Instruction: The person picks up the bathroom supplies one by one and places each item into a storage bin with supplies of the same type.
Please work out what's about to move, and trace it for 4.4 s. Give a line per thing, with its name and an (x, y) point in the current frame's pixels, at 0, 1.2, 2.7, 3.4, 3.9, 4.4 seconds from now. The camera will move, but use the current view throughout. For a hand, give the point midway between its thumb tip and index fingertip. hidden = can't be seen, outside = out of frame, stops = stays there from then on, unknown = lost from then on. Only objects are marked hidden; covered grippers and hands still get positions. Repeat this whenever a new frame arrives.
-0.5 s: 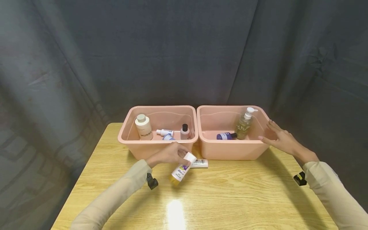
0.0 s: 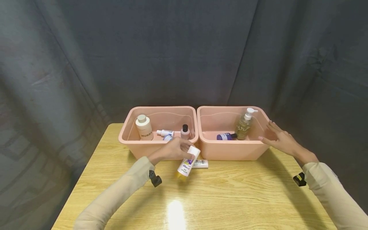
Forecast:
small white bottle with gold cap: (188, 164) (200, 148) (215, 127) (217, 119) stops
left hand: (197, 155) (205, 136) (214, 115) (213, 109) stops

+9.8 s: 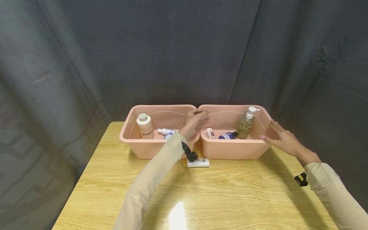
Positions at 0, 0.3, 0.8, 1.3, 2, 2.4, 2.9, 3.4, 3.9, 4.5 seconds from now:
left hand: (210, 111) (210, 112) (213, 116) (217, 124) (222, 137) (220, 143) (214, 149) (208, 154) (204, 160) (200, 163)

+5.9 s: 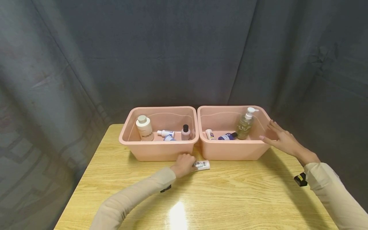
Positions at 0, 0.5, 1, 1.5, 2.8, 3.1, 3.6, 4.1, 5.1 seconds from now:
small white bottle with gold cap: (200, 165) (200, 166) (201, 166) (200, 165) (202, 164) (202, 163) (203, 162) (205, 159) (207, 147)
left hand: (198, 169) (197, 170) (197, 171) (200, 168) (204, 166) (204, 164) (203, 163) (206, 160) (208, 147)

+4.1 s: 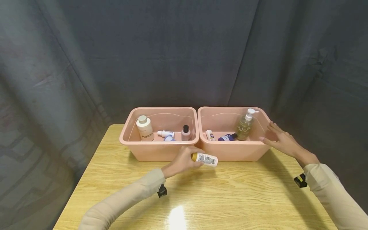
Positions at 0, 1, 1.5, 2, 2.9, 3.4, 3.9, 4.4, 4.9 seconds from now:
small white bottle with gold cap: (205, 159) (207, 147) (209, 142) (211, 136) (213, 126) (214, 123) (214, 121) (215, 117) (215, 116)
left hand: (206, 160) (208, 148) (209, 142) (212, 136) (213, 125) (215, 123) (216, 121) (216, 116) (216, 116)

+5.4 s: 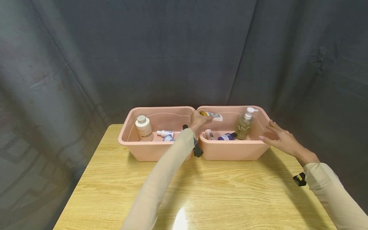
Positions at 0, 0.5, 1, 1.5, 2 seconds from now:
small white bottle with gold cap: (212, 116) (210, 119) (207, 135) stops

